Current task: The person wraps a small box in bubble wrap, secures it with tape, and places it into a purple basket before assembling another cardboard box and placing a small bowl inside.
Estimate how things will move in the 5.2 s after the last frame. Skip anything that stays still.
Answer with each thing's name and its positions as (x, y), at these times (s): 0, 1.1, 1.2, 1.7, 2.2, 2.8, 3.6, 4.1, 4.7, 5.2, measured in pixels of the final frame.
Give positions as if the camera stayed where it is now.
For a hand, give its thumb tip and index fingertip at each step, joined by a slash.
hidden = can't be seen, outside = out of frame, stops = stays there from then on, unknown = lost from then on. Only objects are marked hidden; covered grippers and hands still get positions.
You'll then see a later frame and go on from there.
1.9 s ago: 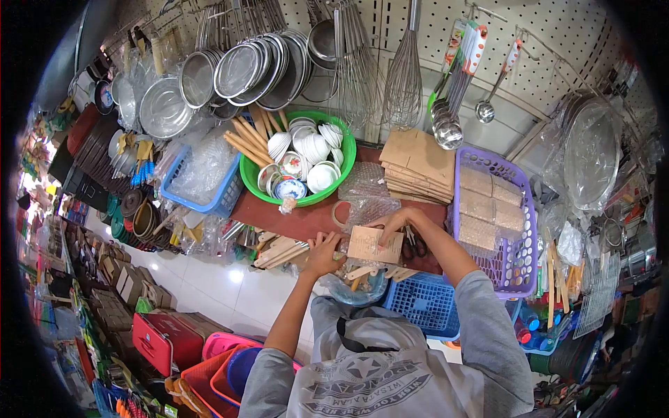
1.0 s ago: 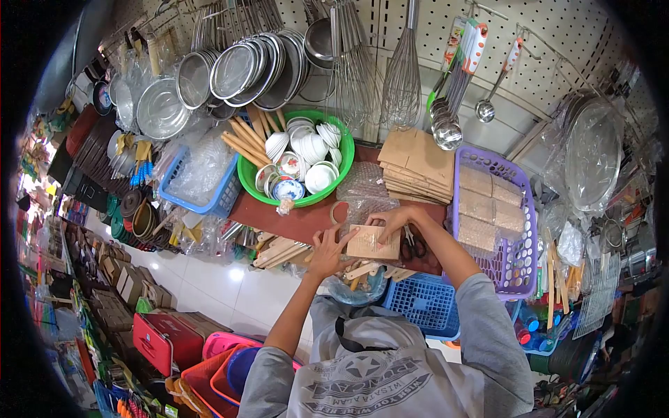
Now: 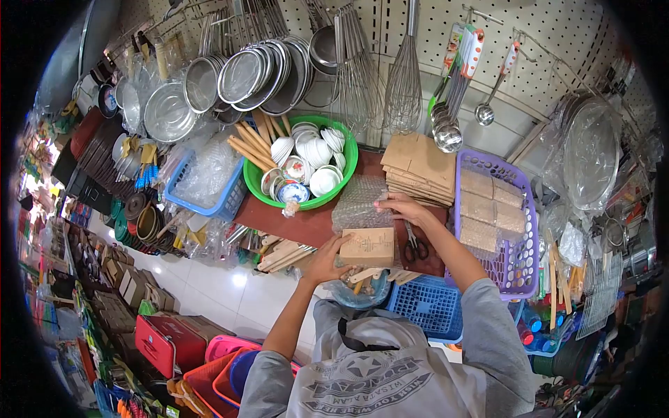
small brown cardboard box: (368, 247) (377, 251) (379, 249) (381, 240) (376, 233) (374, 227) (383, 225) stops
clear bubble wrap sheet: (363, 204) (377, 200) (377, 199) (384, 198) (373, 216) (376, 235) (382, 232) (380, 229) stops
left hand: (354, 268)/(350, 236) (361, 272)/(362, 234) (363, 270)/(363, 233) (366, 260)/(361, 223) (366, 242)/(347, 211) (363, 237)/(353, 218) (374, 239)/(370, 200) (368, 249)/(369, 208) stops
right hand: (375, 204)/(379, 206) (389, 189)/(383, 187) (391, 187)/(386, 184) (395, 200)/(392, 195) (398, 234)/(394, 226) (401, 246)/(386, 250) (401, 248)/(387, 250) (391, 246)/(385, 225) (401, 246)/(383, 206) (398, 243)/(380, 209)

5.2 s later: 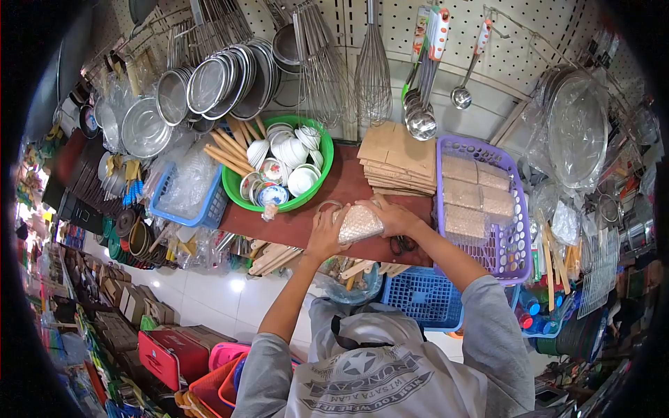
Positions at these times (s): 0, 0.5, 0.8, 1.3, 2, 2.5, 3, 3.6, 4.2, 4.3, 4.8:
small brown cardboard box: (361, 223) (360, 218) (356, 220) (379, 247) (417, 301) (489, 267) (512, 246) (506, 233) (505, 229) stops
clear bubble wrap sheet: (361, 223) (360, 219) (356, 221) (379, 247) (421, 298) (488, 269) (513, 245) (507, 232) (506, 228) stops
left hand: (349, 243)/(349, 205) (346, 248)/(344, 195) (339, 245)/(338, 194) (345, 276)/(356, 257) (382, 298)/(418, 278) (464, 271)/(489, 241) (505, 234)/(508, 219) (500, 220)/(496, 213) (499, 216)/(492, 215) stops
right hand: (382, 236)/(359, 204) (386, 236)/(371, 184) (381, 238)/(382, 178) (402, 258)/(410, 228) (455, 304)/(475, 275) (524, 278)/(518, 264) (528, 246)/(532, 247) (527, 228)/(529, 235) (527, 219)/(528, 230) (524, 217)/(526, 229) (521, 215)/(523, 228)

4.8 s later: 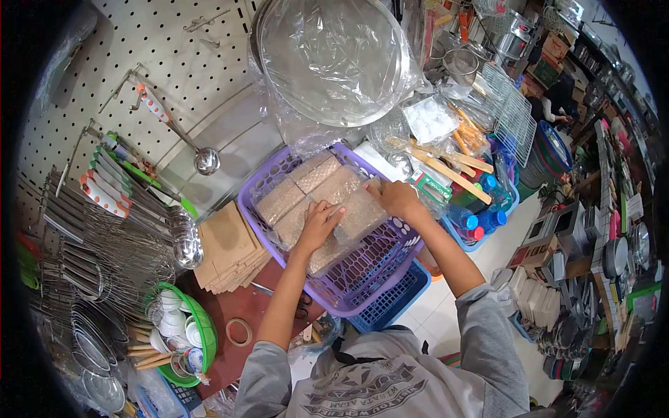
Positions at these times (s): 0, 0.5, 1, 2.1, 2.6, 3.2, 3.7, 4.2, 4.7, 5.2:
left hand: (343, 213)/(338, 212) (347, 213)/(340, 206) (349, 216)/(343, 205) (347, 216)/(347, 205) (361, 235)/(350, 204) (359, 237)/(349, 206) (351, 235)/(342, 212) (265, 284)/(265, 279) (210, 309)/(198, 296) (208, 310)/(196, 294)
right hand: (365, 186)/(383, 187) (377, 199)/(384, 183) (377, 204)/(384, 184) (375, 208)/(380, 182) (388, 206)/(372, 191) (384, 200)/(368, 191) (382, 214)/(369, 201) (286, 271)/(281, 268) (238, 276)/(223, 264) (245, 278)/(230, 273)

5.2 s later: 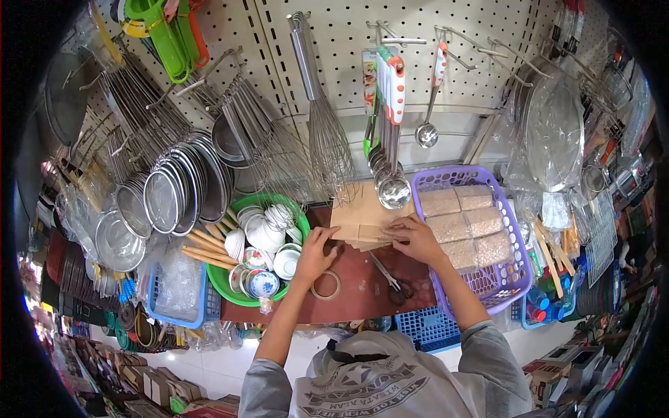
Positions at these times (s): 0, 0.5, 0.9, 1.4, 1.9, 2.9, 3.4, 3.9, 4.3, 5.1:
folding brown cardboard box: (371, 211) (372, 214) (371, 224) (359, 253) (349, 280) (344, 307) (350, 313) (358, 292) (360, 281) (363, 273)
left hand: (335, 250)/(339, 229) (331, 248)/(340, 236) (324, 245)/(329, 235) (326, 276)/(323, 257) (325, 321)/(308, 282) (311, 326)/(303, 286) (325, 336)/(326, 299) (336, 308)/(337, 279) (339, 293)/(334, 260) (345, 290)/(335, 254)
right hand: (394, 244)/(385, 231) (400, 244)/(396, 236) (407, 238)/(402, 227) (389, 263)/(389, 251) (380, 292)/(378, 266) (344, 321)/(356, 295) (352, 327)/(372, 286) (368, 308)/(367, 271) (370, 295)/(370, 262) (377, 285)/(372, 254)

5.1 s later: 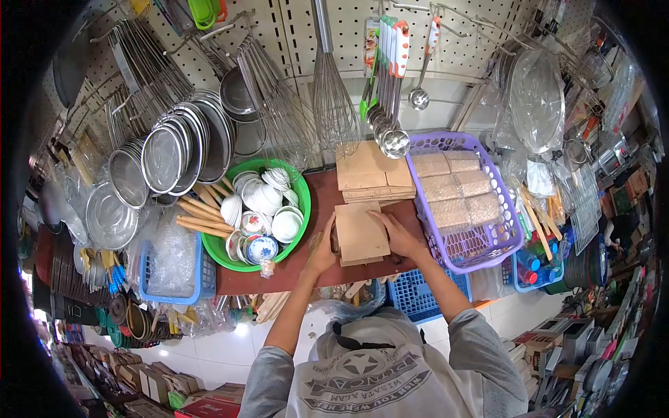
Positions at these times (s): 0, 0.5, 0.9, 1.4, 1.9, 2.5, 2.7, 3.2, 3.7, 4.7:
roll of clear tape: hidden (323, 245) (313, 254) (303, 267) (312, 238) stops
left hand: (345, 251)/(333, 214) (328, 267)/(323, 250) (313, 267)/(312, 260) (307, 268)/(308, 260) (320, 242)/(314, 220) (322, 237)/(316, 224) (317, 237)/(313, 218) (318, 245)/(313, 216) (316, 245)/(314, 217) (320, 243)/(316, 228)
right hand: (377, 243)/(371, 211) (352, 258)/(343, 243) (336, 266)/(332, 248) (315, 268)/(324, 271) (327, 252)/(316, 246) (324, 246)/(328, 258) (322, 248)/(327, 259) (329, 254)/(326, 260) (327, 256)/(323, 261) (324, 255)/(321, 262)

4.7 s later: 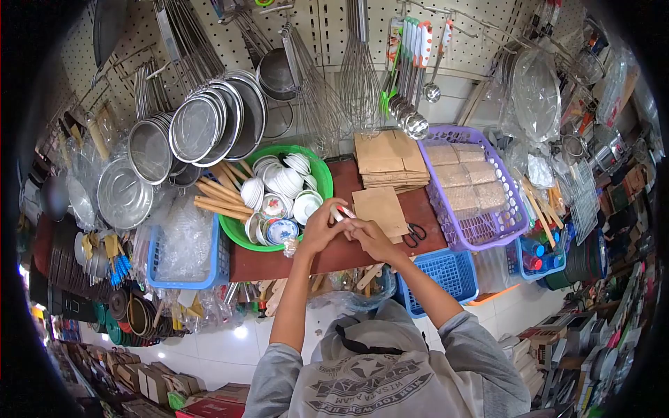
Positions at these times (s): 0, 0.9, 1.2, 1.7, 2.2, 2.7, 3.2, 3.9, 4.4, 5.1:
roll of clear tape: (343, 214) (333, 210) stops
left hand: (347, 218)/(342, 205) (336, 211)/(333, 194) (321, 202)/(332, 196) (332, 210)/(336, 202) (324, 207)/(331, 197) (324, 208)/(334, 201) (325, 207)/(336, 202) (329, 210)/(336, 200) (333, 211)/(338, 198) (328, 206)/(333, 195)
right hand: (351, 230)/(347, 237) (345, 225)/(346, 230) (344, 222)/(342, 229) (345, 229)/(344, 238) (339, 227)/(342, 235) (335, 228)/(336, 240) (334, 231)/(339, 242) (341, 232)/(345, 239) (345, 224)/(348, 237) (339, 223)/(343, 236)

